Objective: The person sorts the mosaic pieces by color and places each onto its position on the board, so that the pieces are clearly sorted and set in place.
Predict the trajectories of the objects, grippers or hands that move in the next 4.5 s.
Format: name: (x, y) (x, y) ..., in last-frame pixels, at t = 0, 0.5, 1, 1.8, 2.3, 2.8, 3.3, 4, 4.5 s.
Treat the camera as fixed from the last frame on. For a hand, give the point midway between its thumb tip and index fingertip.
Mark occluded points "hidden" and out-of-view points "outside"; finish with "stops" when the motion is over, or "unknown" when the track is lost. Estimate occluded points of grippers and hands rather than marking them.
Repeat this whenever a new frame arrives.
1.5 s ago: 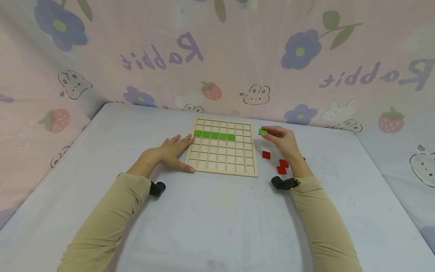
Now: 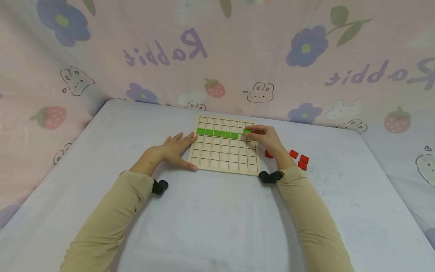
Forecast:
right hand: (248, 131) (246, 133) (245, 134) (251, 134) (259, 136) (264, 141) (268, 144) (273, 148) (276, 152)

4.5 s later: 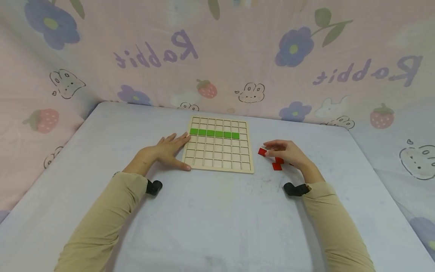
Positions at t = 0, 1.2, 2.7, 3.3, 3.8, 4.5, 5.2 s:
red square tile: (262, 152) (263, 151) (244, 142) (232, 140) (223, 139) (213, 137) (204, 138)
right hand: (268, 150) (265, 153) (246, 142) (233, 141) (225, 140) (213, 138) (205, 138)

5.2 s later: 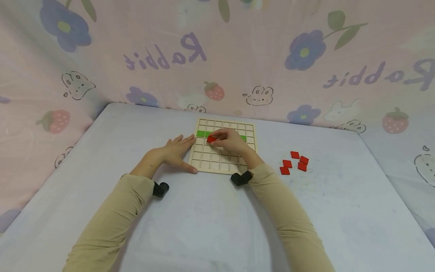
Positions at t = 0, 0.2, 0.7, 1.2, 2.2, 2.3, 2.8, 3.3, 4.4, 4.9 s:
red square tile: (211, 140) (209, 140) (203, 140) stops
right hand: (212, 140) (208, 140) (204, 141) (204, 140) (204, 140) (205, 139) (213, 137) (221, 138) (243, 140) (253, 140)

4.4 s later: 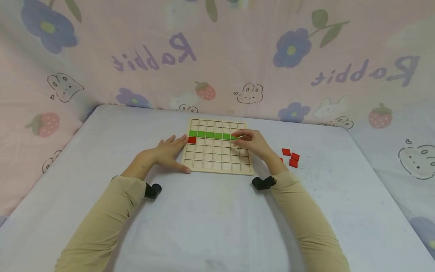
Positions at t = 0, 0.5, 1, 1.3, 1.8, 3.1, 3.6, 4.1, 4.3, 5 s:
right hand: (235, 138) (245, 139) (255, 139) (261, 141) (267, 143) (281, 155) (282, 161) (282, 161) (282, 161) (279, 158)

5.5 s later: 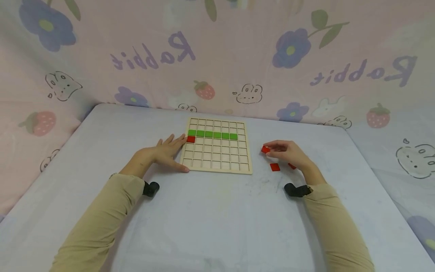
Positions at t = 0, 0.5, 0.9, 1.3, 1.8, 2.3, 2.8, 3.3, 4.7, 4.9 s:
red square tile: (266, 150) (254, 147) (247, 146) (242, 144) (237, 143) (230, 142) (222, 141) (215, 141) (201, 140) (200, 140)
right hand: (268, 150) (256, 147) (250, 146) (245, 144) (240, 143) (232, 142) (225, 142) (216, 141) (203, 140) (203, 139)

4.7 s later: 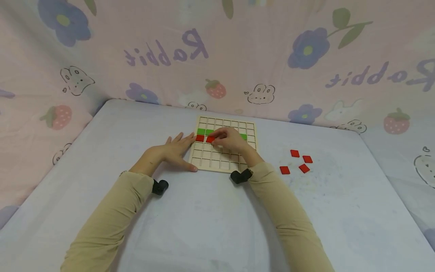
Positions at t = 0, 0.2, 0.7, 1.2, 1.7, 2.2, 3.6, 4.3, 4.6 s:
right hand: (213, 139) (213, 139) (213, 139) (224, 140) (238, 141) (253, 144) (285, 162) (286, 172) (286, 171)

